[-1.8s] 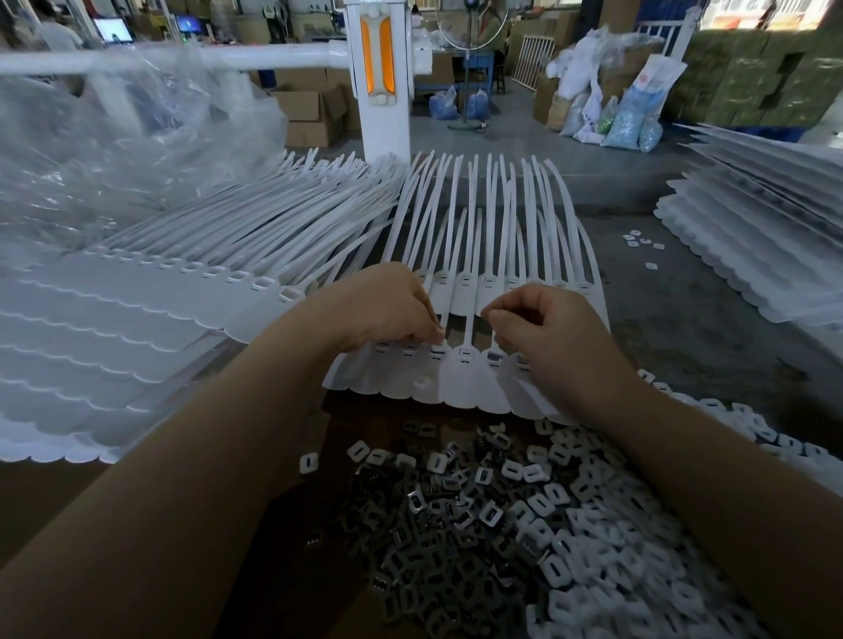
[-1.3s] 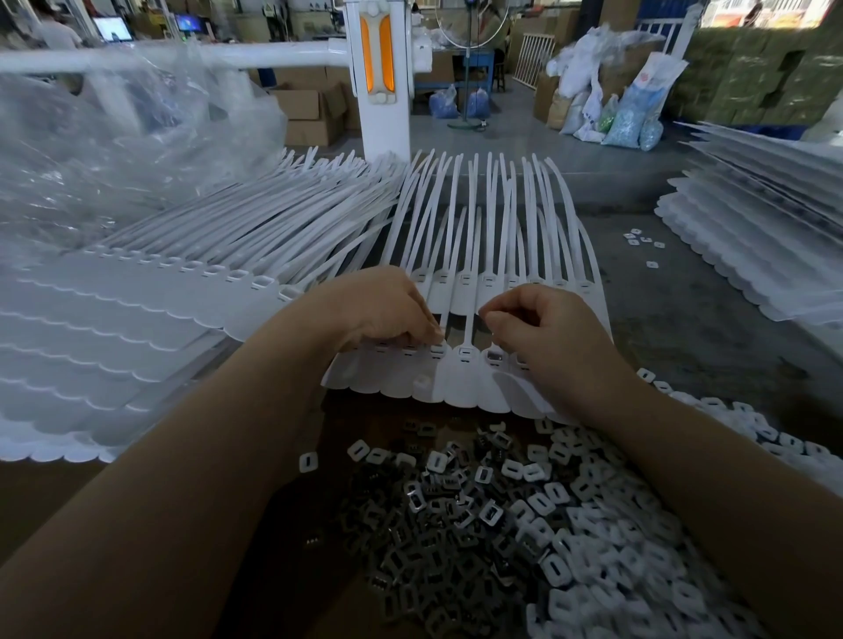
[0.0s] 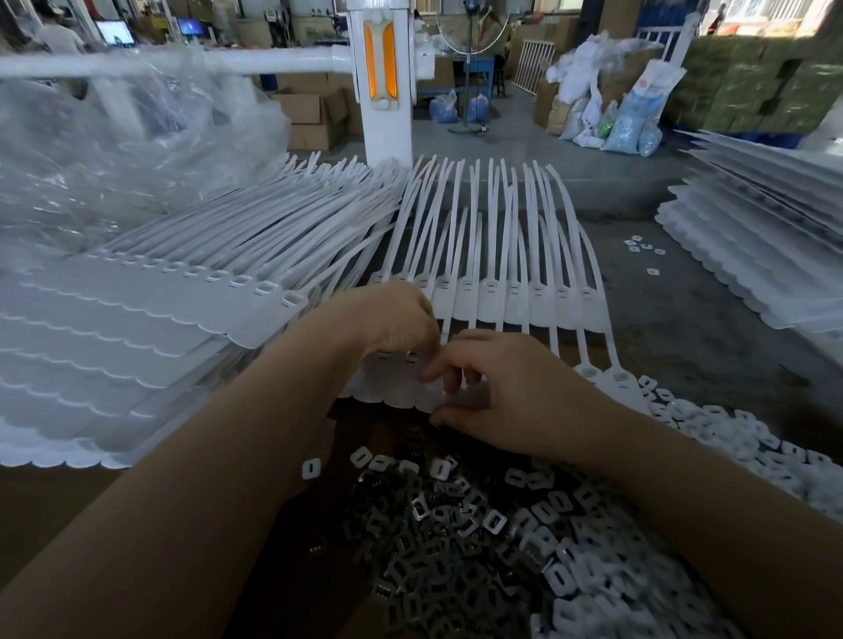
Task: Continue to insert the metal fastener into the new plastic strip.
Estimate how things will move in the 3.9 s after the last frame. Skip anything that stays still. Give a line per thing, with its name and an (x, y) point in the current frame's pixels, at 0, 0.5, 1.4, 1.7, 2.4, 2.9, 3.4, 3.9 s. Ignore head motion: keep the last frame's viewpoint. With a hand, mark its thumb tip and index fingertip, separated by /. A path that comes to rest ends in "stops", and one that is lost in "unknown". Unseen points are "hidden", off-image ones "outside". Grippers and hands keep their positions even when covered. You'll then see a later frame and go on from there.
small white slotted plastic cap: hidden hidden (480, 324) (484, 320) (483, 313) (496, 352) (500, 365) hidden
left hand: (442, 352)/(441, 345) (439, 353)/(440, 348) (476, 328)/(473, 332) (485, 343)/(483, 314) (478, 311)/(477, 318) (501, 340)/(502, 341) (505, 348)/(498, 353) (508, 355)/(494, 347)
right hand: (426, 417)/(418, 384) (422, 414)/(413, 377) (484, 314)/(491, 298) (487, 313)/(494, 302) (497, 304)/(492, 313) (528, 289)/(521, 290) (523, 294)/(518, 293) (522, 296)/(518, 293)

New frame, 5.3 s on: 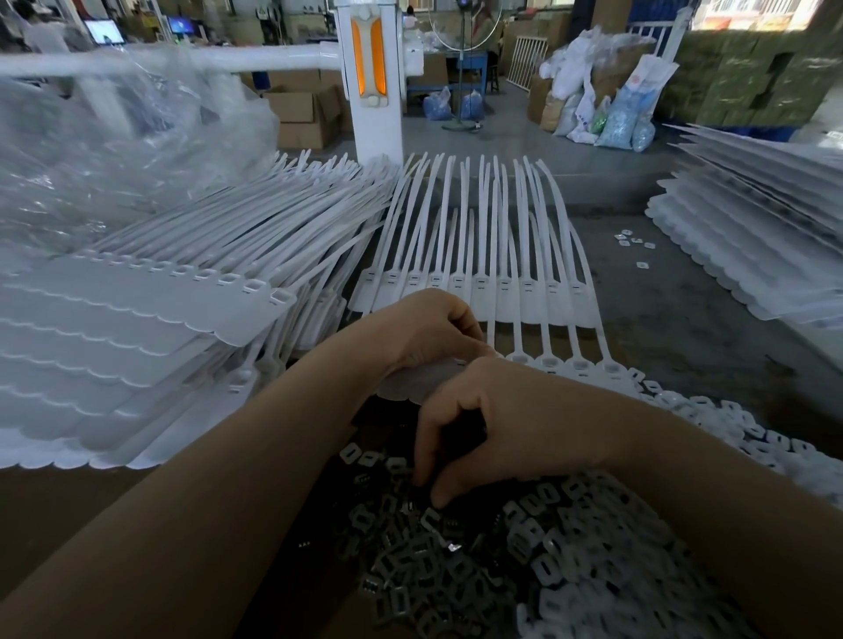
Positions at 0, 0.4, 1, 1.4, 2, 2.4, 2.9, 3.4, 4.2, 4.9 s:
small shiny metal fastener: hidden (435, 420) (480, 325) (477, 367) (482, 361) (482, 363) (485, 350) (494, 323) hidden hidden
left hand: (499, 352)/(485, 350) (466, 350)/(480, 351) (472, 323)/(473, 327) (473, 373)/(480, 359) (471, 373)/(478, 360) (484, 369)/(469, 371) (478, 352)/(476, 360) (488, 323)/(486, 336) (511, 344)/(517, 351) (520, 350)/(530, 352)
right hand: (426, 488)/(410, 472) (438, 418)/(426, 413) (491, 334)/(482, 334) (481, 364)/(471, 367) (488, 368)/(482, 352) (480, 374)/(483, 358) (484, 346)/(490, 357) (499, 318)/(497, 330) (516, 287)/(508, 292) (520, 286)/(509, 288)

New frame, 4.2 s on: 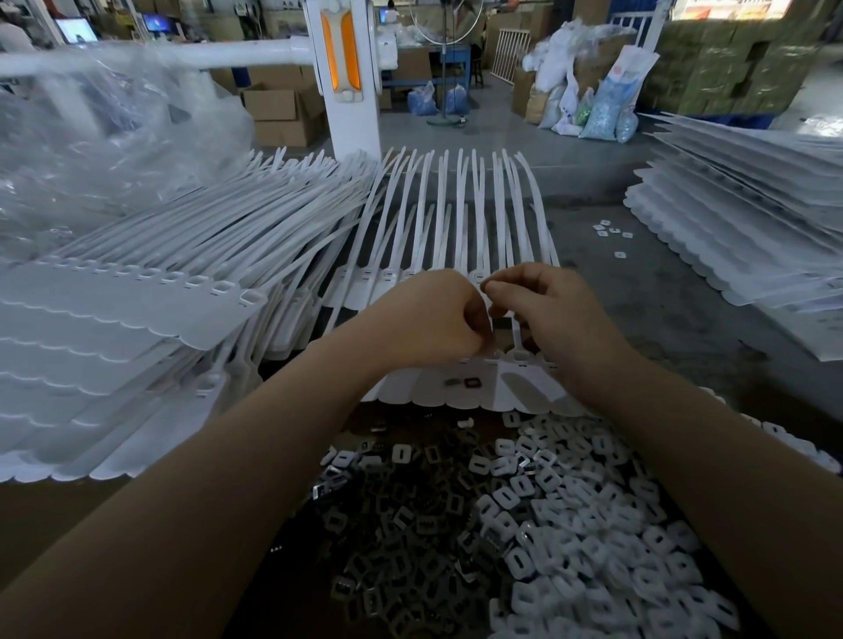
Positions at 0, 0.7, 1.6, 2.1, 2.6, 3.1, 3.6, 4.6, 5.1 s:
left hand: (486, 338)/(492, 345) (495, 344)/(505, 346) (485, 424)/(483, 382) (487, 417)/(478, 397) (488, 411)/(473, 402) (470, 312)/(471, 313) (473, 294)/(473, 288) (494, 311)/(493, 321) (517, 341)/(491, 348)
right hand: (490, 281)/(482, 286) (493, 279)/(483, 282) (501, 277)/(489, 279) (500, 279)/(489, 281) (500, 278)/(488, 281) (495, 280)/(484, 285) (483, 288)/(475, 303) (533, 263)/(508, 266) (532, 264)/(510, 264)

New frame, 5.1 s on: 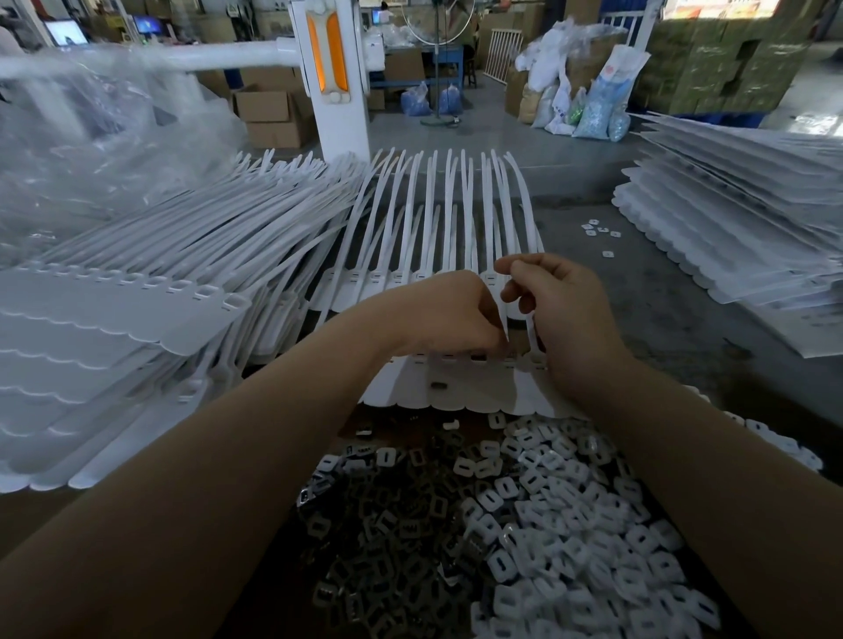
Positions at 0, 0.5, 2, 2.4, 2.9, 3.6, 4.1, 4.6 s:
left hand: (504, 342)/(479, 349) (510, 357)/(485, 351) (499, 328)/(499, 346) (468, 296)/(472, 309) (479, 287)/(475, 309) (514, 352)/(490, 354) (515, 350)/(494, 352) (508, 346)/(492, 346)
right hand: (518, 265)/(495, 265) (518, 266)/(494, 268) (517, 266)/(496, 265) (477, 284)/(472, 294) (485, 276)/(483, 293) (516, 257)/(506, 262) (516, 260)/(505, 263) (518, 265)/(502, 265)

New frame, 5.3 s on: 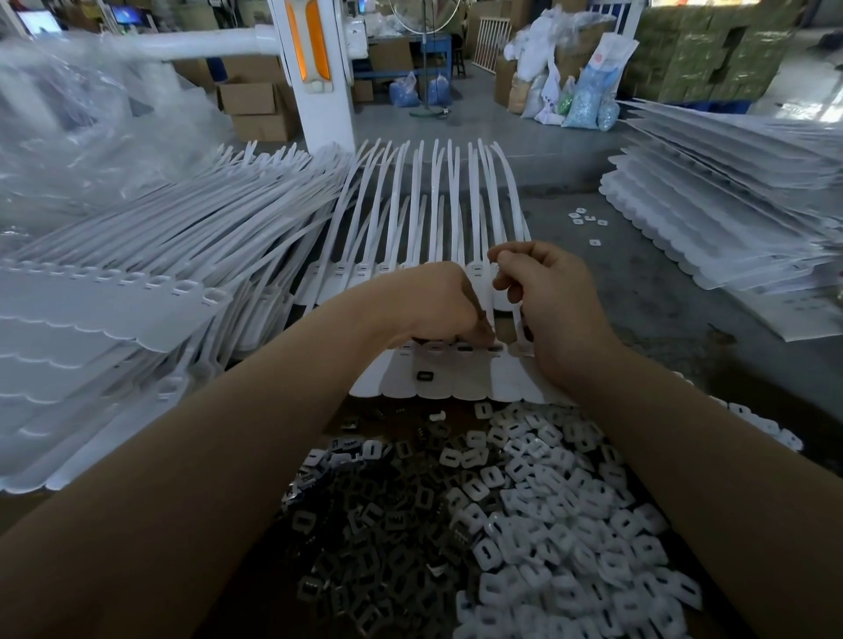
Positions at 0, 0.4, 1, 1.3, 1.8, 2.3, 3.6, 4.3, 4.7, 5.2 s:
left hand: (492, 335)/(475, 337) (489, 352)/(504, 348) (531, 438)/(538, 428) (501, 347)/(501, 349) (452, 308)/(451, 311) (473, 333)/(472, 333) (537, 444)/(553, 435) (499, 425)/(488, 416) (563, 450)/(566, 439) (487, 317)/(486, 324)

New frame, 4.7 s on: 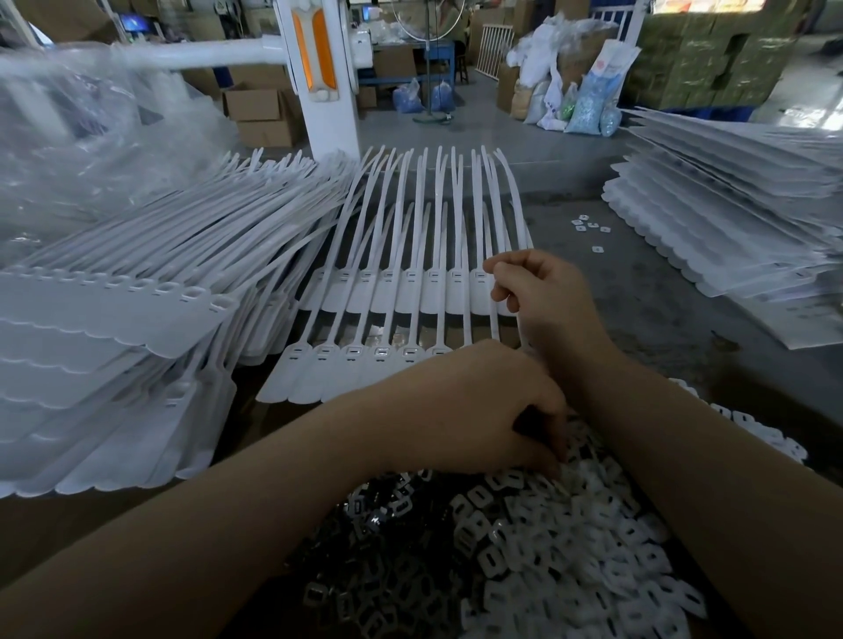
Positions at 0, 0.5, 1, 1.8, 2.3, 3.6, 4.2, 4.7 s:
small dark metal fastener: (428, 384) (428, 384) (428, 384) (428, 384) hidden hidden (433, 304) (458, 290)
left hand: (565, 457)/(568, 446) (489, 324)/(489, 332) (486, 326)/(497, 333) (495, 329)/(494, 334) (495, 361)/(503, 359) (451, 366)/(442, 366) (436, 313)/(428, 317) (451, 405)/(470, 318)
right hand: (503, 269)/(485, 267) (511, 264)/(490, 260) (509, 265)/(491, 261) (507, 267)/(488, 263) (507, 266)/(488, 263) (501, 263)/(484, 262) (439, 299)/(433, 297) (462, 286)/(459, 291)

